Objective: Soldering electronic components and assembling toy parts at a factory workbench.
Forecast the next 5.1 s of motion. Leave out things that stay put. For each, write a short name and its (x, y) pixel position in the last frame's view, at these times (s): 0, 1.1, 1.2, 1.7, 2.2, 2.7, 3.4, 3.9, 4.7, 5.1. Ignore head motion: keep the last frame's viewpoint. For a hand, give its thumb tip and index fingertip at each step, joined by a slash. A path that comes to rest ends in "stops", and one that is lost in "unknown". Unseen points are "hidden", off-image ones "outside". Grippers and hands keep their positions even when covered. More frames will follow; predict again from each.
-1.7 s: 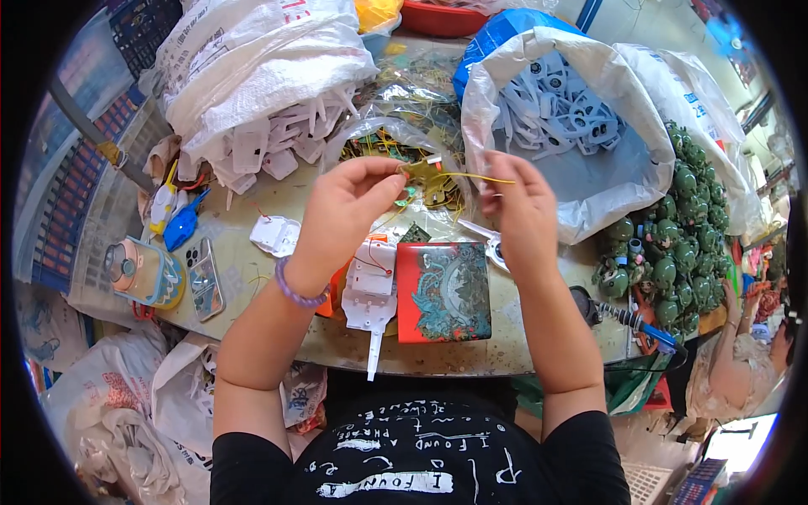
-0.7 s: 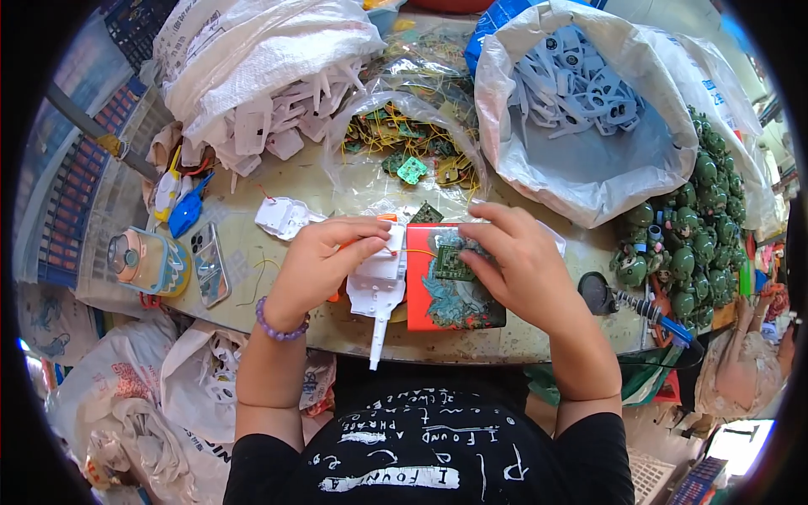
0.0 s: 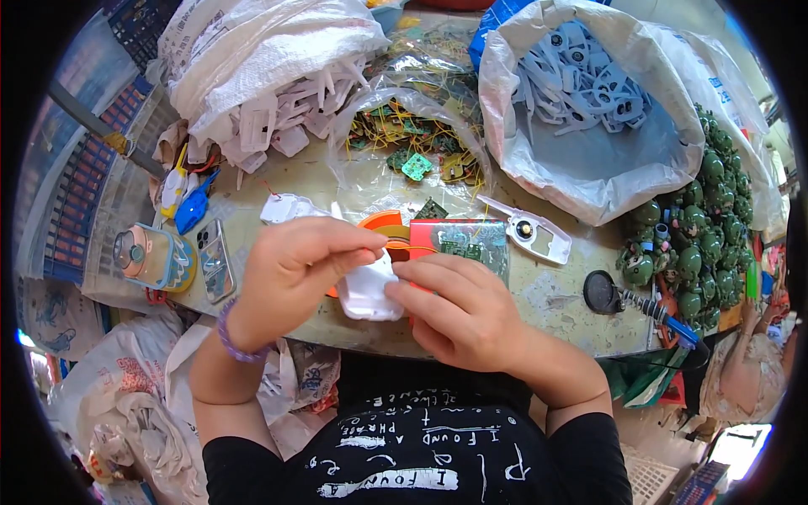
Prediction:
white toy walkie-talkie back shell: (370, 285) (392, 306) (392, 308) (396, 306) (392, 313) (389, 313) (370, 329) (389, 318) (384, 326) (386, 326)
blue-handled soldering iron: (667, 319) (667, 319) (667, 319) (667, 319) (670, 321) (659, 299) (560, 339) (548, 334) (501, 347) (496, 349)
soldering iron stand with coil: (611, 294) (611, 294) (611, 294) (611, 294) (611, 294) (579, 266) stops
left hand: (369, 260)/(374, 248) (401, 262)/(406, 249) (405, 265)/(410, 252) (407, 285)/(422, 267) (403, 277)/(406, 269) (406, 278)/(412, 271) (406, 291)/(409, 288) (411, 281)/(408, 275) (416, 279)/(414, 272) (418, 280)/(415, 273)
right hand: (416, 317)/(393, 294) (466, 280)/(468, 253) (466, 278)/(466, 252) (522, 290)/(524, 270) (686, 322)/(677, 320) (691, 300)/(683, 295) (599, 384)/(597, 350) (575, 385)/(579, 346) (489, 412)/(522, 378) (481, 412)/(512, 382)

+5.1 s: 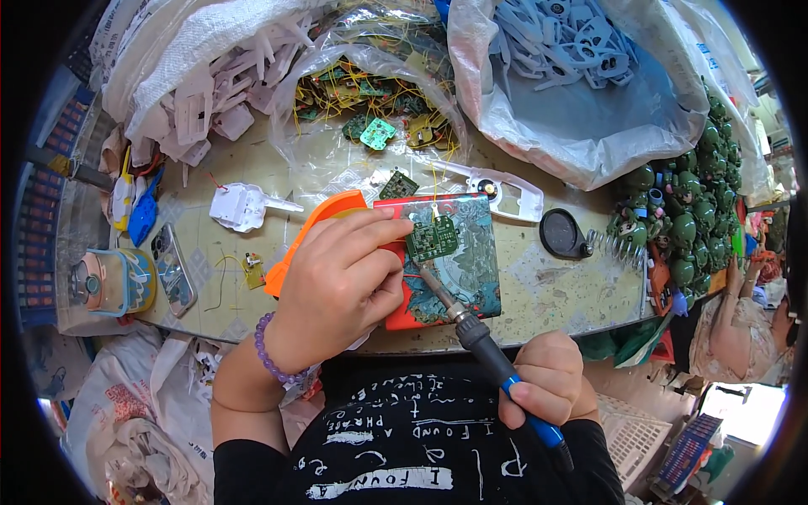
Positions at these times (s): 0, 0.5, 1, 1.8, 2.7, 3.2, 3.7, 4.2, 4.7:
green circuit board with yellow wires: (432, 239) (433, 238) (432, 237) (431, 235) (425, 237) (427, 235) (417, 251) (418, 257) (421, 257)
white toy walkie-talkie back shell: (359, 340) (361, 340) (361, 339) (362, 339) (361, 337) (361, 336) (364, 330) (332, 368) (323, 384)
blue-handled soldering iron: (492, 357) (506, 357) (497, 356) (503, 355) (543, 344) (547, 341) (551, 334) (538, 345) (528, 359)
left hand: (391, 274)/(386, 267) (392, 272)/(390, 266) (392, 272)/(390, 265) (393, 270)/(388, 265) (387, 284)/(394, 272) (395, 273)/(396, 263) (378, 287)/(398, 272) (388, 287)/(391, 278) (389, 288)/(395, 283)
right hand: (479, 419)/(512, 390) (490, 423)/(525, 391) (485, 422)/(519, 388) (487, 421)/(522, 389) (525, 401)/(567, 377) (553, 406)/(573, 367) (561, 400)/(579, 359) (547, 410)/(567, 367) (529, 418)/(556, 378)

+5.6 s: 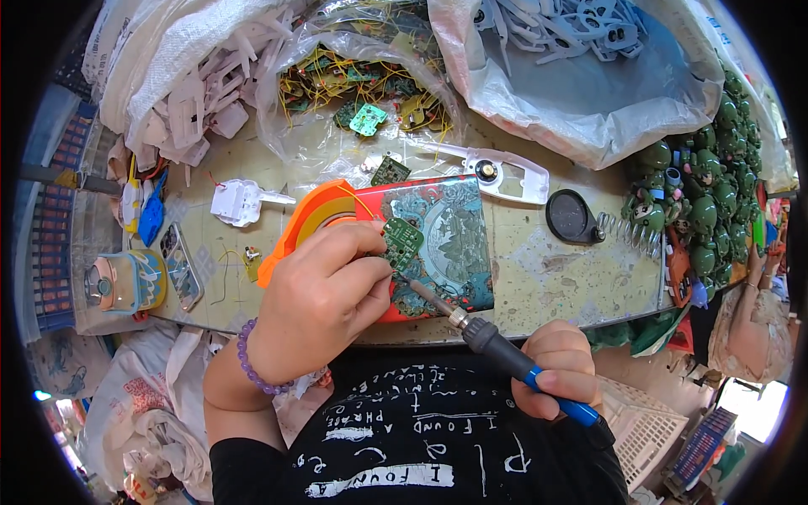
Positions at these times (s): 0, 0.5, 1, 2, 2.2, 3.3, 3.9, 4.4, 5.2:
green circuit board with yellow wires: (400, 242) (401, 245) (403, 244) (402, 245) (402, 245) hidden (404, 242) (407, 233) (313, 219)
white toy walkie-talkie back shell: hidden hidden hidden hidden hidden hidden (339, 315) (334, 301) (322, 313)
blue-handled soldering iron: (508, 356) (500, 356) (500, 358) (499, 360) (510, 359) (676, 263) (683, 267) stops
right hand: (510, 423)/(536, 377) (503, 423)/(530, 380) (510, 413)/(527, 377) (506, 419)/(528, 378) (517, 416)/(539, 381) (670, 241)/(663, 240) (540, 249)/(547, 245) (515, 73)/(509, 71) (475, 335)/(471, 323)

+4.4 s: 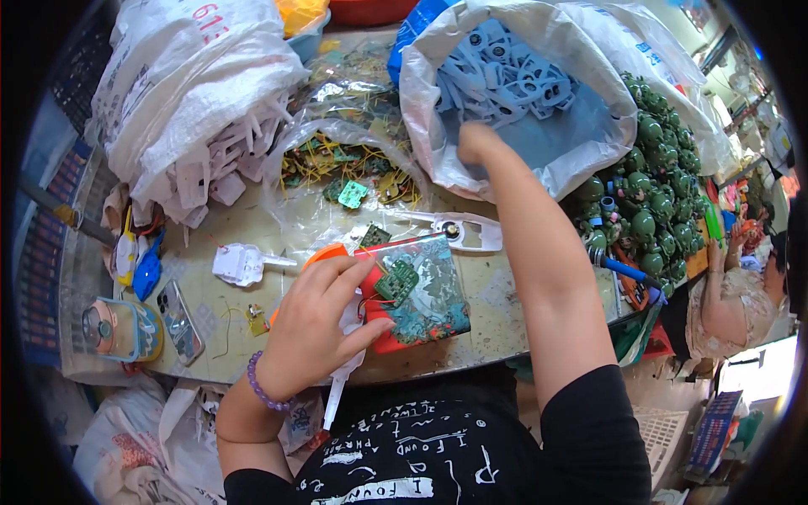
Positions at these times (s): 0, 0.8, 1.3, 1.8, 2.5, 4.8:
green circuit board with yellow wires: (396, 280) (321, 274) (317, 306) (307, 307) (312, 295) hidden
blue-handled soldering iron: (620, 268) (620, 268) (620, 268) (620, 268) (620, 268) (662, 346)
white toy front shell with speaker: hidden (413, 280) (425, 319) (425, 319) (403, 292) (407, 303)
left hand: (383, 321)/(371, 262) (329, 298)/(319, 240) (324, 326)/(310, 268) (317, 321)/(294, 278) (308, 279)/(308, 263) (383, 300)/(383, 296)
right hand: (466, 144)/(461, 142) (458, 357)/(454, 343) (352, 304)/(319, 261) (371, 289)/(356, 280) (371, 288)/(393, 269) (689, 351)/(679, 348)

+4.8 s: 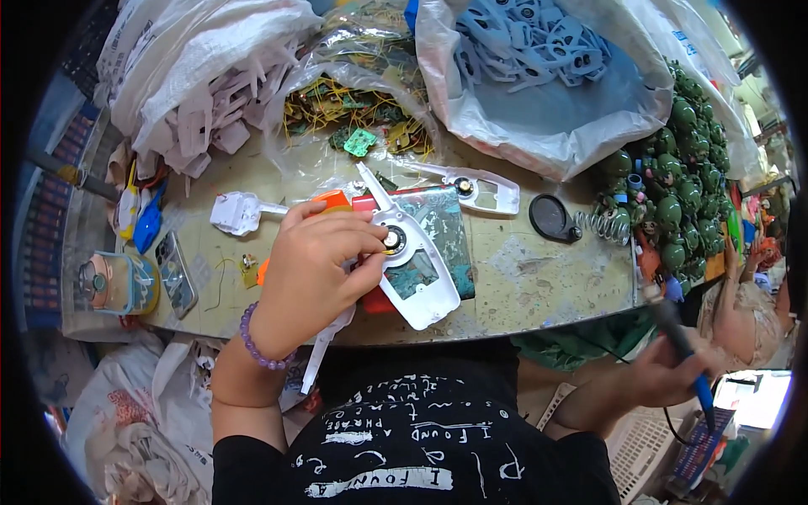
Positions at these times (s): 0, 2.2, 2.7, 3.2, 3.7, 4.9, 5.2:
blue-handled soldering iron: (682, 347) (471, 327) (519, 308) (505, 306) (486, 311) (500, 313) (654, 279)
left hand: (376, 254)/(377, 250) (373, 255)/(374, 251) (358, 261)/(358, 251) (378, 261)/(373, 254) stops
right hand: (706, 358)/(696, 353) (504, 389)/(525, 354) (558, 363)/(564, 328) (539, 360)/(546, 327) (483, 361)/(506, 340) (521, 376)/(542, 340) (669, 304)/(669, 295)

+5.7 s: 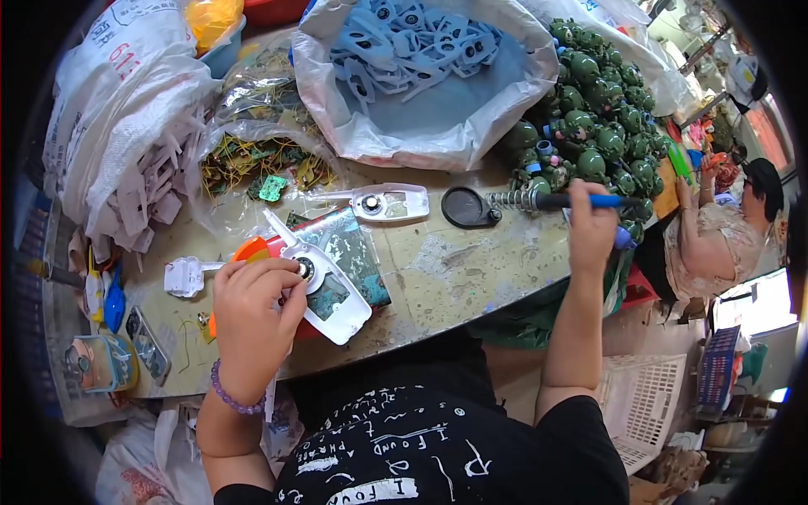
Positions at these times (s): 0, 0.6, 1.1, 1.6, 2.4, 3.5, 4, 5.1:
white toy walkie-talkie back shell: (270, 394) (270, 394) (270, 394) (270, 394) (269, 346) (253, 311) (261, 341) hidden
blue-handled soldering iron: (568, 201) (547, 202) stops
white toy front shell with speaker: (319, 284) (310, 285) (297, 253) (248, 264) (256, 297) (264, 321) (277, 319) hidden
left hand: (295, 287)/(291, 286) (270, 281)/(269, 272) (257, 299)/(254, 268) (263, 325)/(258, 302) (283, 376)/(304, 371) (270, 352)/(260, 346) (315, 364)/(332, 362) (170, 293)/(168, 299)
right hand: (575, 183)/(572, 191) (322, 244)/(325, 228) (222, 218)/(232, 202) (278, 341)/(248, 340) (311, 381)/(289, 374) (332, 388)/(323, 387) (333, 419)/(319, 398) (391, 371)/(378, 355)

